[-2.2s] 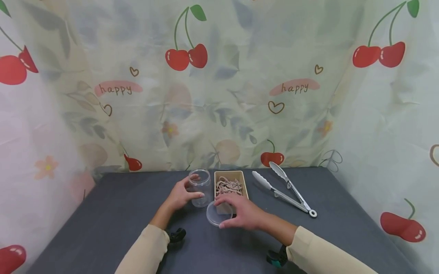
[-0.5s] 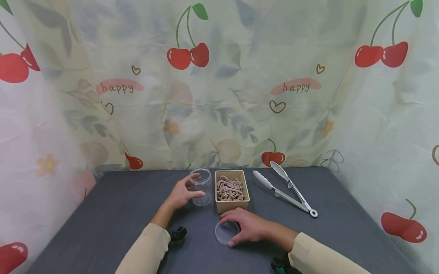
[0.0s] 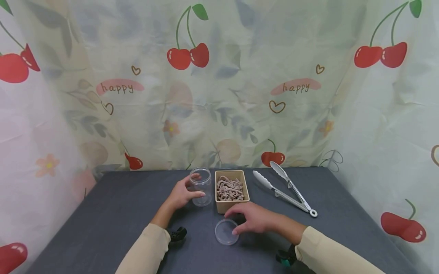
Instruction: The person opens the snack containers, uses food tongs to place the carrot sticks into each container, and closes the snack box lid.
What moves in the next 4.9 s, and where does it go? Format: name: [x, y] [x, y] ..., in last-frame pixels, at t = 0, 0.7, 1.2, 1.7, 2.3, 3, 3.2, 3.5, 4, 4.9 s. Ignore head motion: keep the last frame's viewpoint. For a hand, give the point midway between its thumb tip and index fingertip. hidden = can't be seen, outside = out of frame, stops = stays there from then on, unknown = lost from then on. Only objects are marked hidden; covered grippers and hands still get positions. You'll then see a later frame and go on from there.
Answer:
metal food tongs with white tips: [288, 191] [288, 191] [288, 191] [288, 191] [288, 191] [286, 191] [286, 191] [286, 190] [283, 187] [274, 172]
right hand: [228, 222] [241, 199] [256, 188] [270, 183] [280, 186] [288, 192] [289, 193] [289, 194] [290, 192] [288, 175]

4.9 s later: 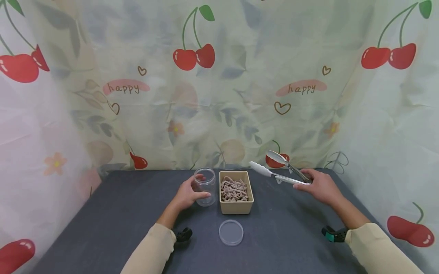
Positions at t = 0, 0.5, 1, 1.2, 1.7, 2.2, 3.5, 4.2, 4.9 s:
metal food tongs with white tips: [285, 174] [276, 172] [265, 182] [264, 184] [264, 181] [262, 183] [249, 180] [248, 177] [250, 174]
right hand: [293, 177] [287, 177] [277, 183] [275, 185] [275, 177] [278, 166] [260, 160] [246, 174] [250, 170]

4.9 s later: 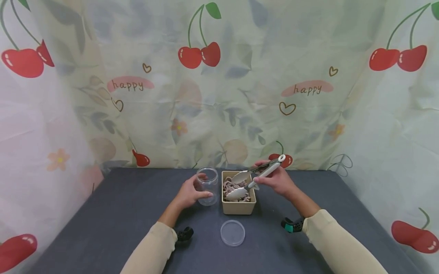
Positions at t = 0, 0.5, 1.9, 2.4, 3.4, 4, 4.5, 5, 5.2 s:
metal food tongs with white tips: [258, 176] [256, 178] [260, 179] [263, 172] [254, 175] [262, 169] [265, 162] [266, 158] [266, 157]
small bunch of pinkish-brown snack sticks: hidden hidden hidden hidden hidden [235, 186] [236, 178] [237, 173] [237, 172]
right hand: [254, 170] [251, 174] [256, 174] [259, 169] [249, 172] [257, 165] [262, 159] [263, 154] [263, 154]

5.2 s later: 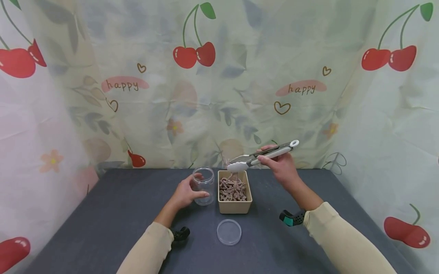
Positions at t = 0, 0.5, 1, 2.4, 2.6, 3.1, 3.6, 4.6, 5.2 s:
metal food tongs with white tips: [261, 156] [257, 148] [245, 140] [230, 157] [230, 159] [225, 160] [227, 157] [252, 160] [263, 165]
small bunch of pinkish-brown snack sticks: [233, 171] [229, 165] [218, 158] [204, 176] [203, 179] [203, 182] [204, 199] stops
right hand: [258, 153] [254, 145] [242, 138] [228, 155] [226, 156] [223, 156] [226, 155] [252, 155] [260, 161]

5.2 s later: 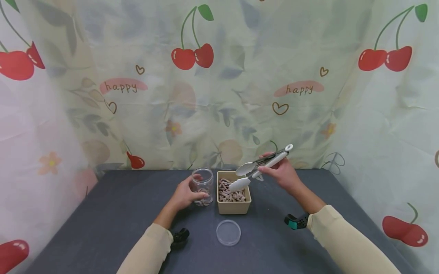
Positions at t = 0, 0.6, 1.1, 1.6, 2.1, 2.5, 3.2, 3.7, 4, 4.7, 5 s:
metal food tongs with white tips: [262, 165] [261, 170] [257, 175] [256, 174] [256, 174] [257, 173] [257, 165] [253, 156] [248, 151] [234, 147] [229, 150]
small bunch of pinkish-brown snack sticks: hidden hidden hidden hidden [235, 195] [235, 194] [233, 184] [227, 172] [222, 167] [205, 163] [202, 166]
right hand: [259, 161] [258, 167] [253, 173] [251, 172] [251, 172] [252, 171] [253, 163] [250, 153] [245, 149] [232, 145] [228, 148]

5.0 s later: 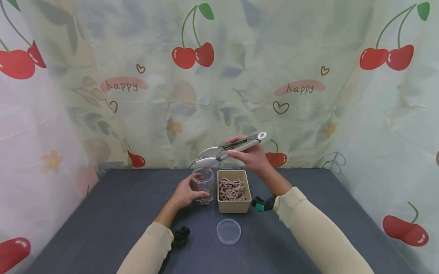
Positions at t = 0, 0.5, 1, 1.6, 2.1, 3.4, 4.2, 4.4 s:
metal food tongs with white tips: [230, 149] [230, 156] [233, 156] [249, 156] [254, 163] [249, 173] stops
small bunch of pinkish-brown snack sticks: [202, 165] [202, 175] [204, 192] stops
right hand: [228, 147] [227, 153] [232, 152] [246, 153] [252, 159] [246, 169] stops

